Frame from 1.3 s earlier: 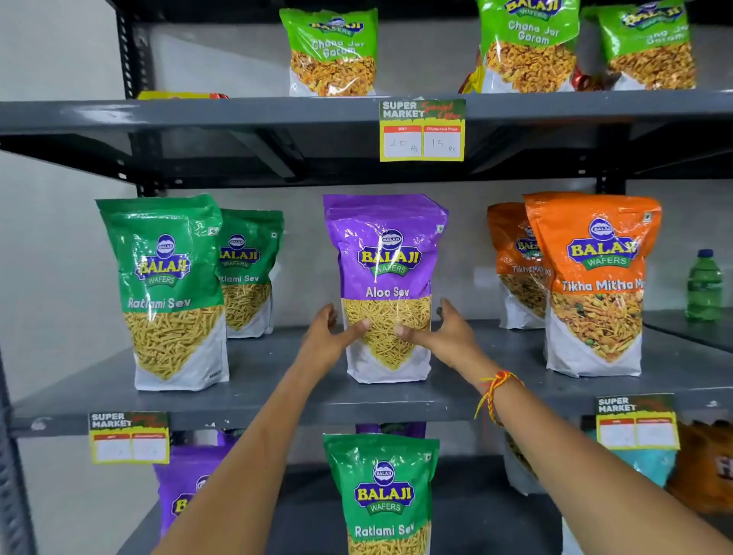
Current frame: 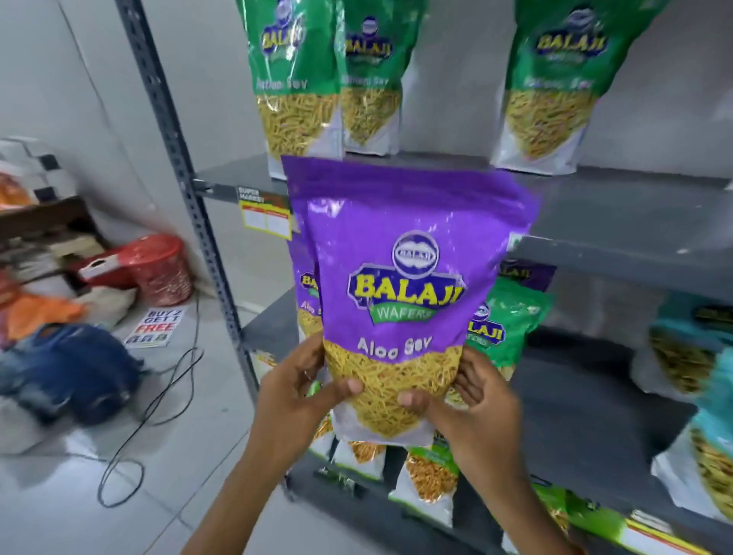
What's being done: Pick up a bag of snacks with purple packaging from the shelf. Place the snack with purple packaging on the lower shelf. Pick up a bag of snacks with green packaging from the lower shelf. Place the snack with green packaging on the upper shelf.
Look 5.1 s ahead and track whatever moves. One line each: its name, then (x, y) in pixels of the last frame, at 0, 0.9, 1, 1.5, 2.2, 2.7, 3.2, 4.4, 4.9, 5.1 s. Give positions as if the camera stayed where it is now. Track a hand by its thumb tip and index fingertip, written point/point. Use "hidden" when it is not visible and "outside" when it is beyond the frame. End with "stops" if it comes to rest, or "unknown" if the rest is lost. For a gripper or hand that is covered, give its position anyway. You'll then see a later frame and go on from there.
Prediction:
purple Balaji Aloo Sev bag: (397, 303) (372, 317) (372, 316) (382, 315) stops
green Balaji Ratlami Sev bag: (495, 341) (495, 341) (495, 341) (495, 341) (473, 343) (546, 390) (594, 210) (546, 80) stops
left hand: (361, 391)/(348, 332) (362, 353)/(354, 328) (363, 352)/(354, 327) (395, 388)/(387, 366) (457, 378)/(447, 361) (519, 438)/(506, 415) (545, 306)/(526, 289) (506, 144)/(502, 133) (492, 184)/(498, 167) (494, 182)/(499, 163)
right hand: (395, 408)/(426, 357) (377, 363)/(401, 339) (377, 361)/(402, 337) (438, 384)/(454, 367) (479, 380)/(495, 366) (561, 456)/(583, 429) (625, 321)/(693, 267) (557, 146)/(586, 128) (546, 176)/(567, 155) (545, 174)/(566, 157)

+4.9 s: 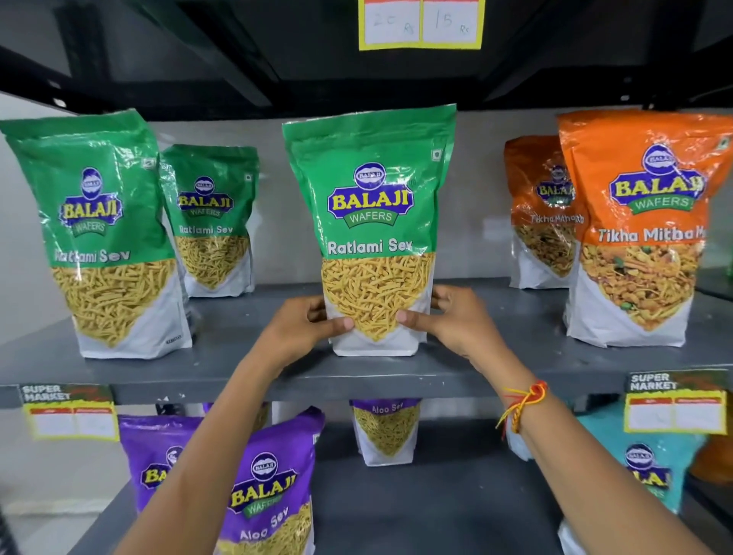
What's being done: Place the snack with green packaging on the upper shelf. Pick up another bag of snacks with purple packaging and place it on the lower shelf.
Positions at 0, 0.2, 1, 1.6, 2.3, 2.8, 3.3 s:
purple Balaji Aloo Sev bag: (270, 498) (270, 498) (270, 498) (273, 503) (386, 484) (384, 482) (394, 487)
green Balaji Ratlami Sev bag: (373, 237) (374, 236) (377, 277) stops
left hand: (353, 326)/(353, 310) (354, 324)/(354, 306) (314, 433)/(313, 401) outside/(226, 548) (364, 543)/(351, 515) (367, 543)/(352, 517) (374, 543)/(364, 513)
right hand: (395, 316)/(406, 292) (394, 314)/(406, 294) (334, 429)/(339, 408) outside/(304, 510) (405, 553)/(406, 514) (399, 537)/(404, 498) (413, 547)/(417, 517)

